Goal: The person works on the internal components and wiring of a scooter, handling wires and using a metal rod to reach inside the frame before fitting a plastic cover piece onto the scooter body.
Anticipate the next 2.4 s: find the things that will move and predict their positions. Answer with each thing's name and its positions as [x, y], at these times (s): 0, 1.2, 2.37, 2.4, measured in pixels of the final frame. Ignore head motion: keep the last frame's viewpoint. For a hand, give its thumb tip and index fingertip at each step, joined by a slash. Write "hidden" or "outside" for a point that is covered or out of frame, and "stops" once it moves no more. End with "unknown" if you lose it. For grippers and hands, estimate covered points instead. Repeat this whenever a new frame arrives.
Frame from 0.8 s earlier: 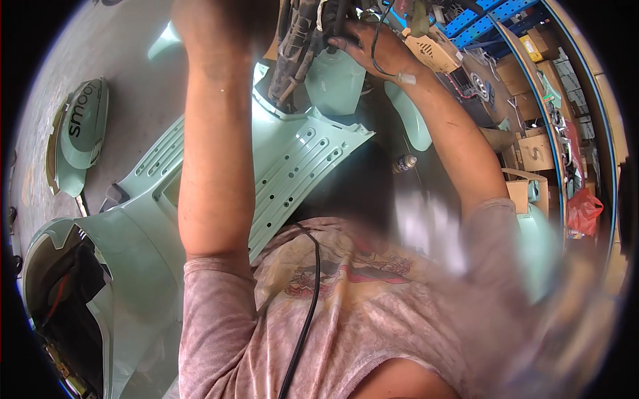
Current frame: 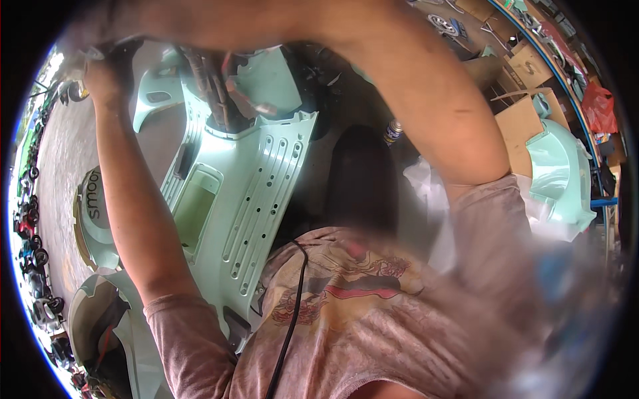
scooter wiring harness with connectors: hidden [138, 33] [152, 25] [156, 26]
left hand: [122, 42]/[111, 39] [146, 22]/[117, 52] [114, 78]/[107, 119] [108, 83]/[101, 122]
right hand: [75, 51]/[111, 20] [51, 164]/[62, 149] [101, 94]/[109, 80] [117, 92]/[122, 81]

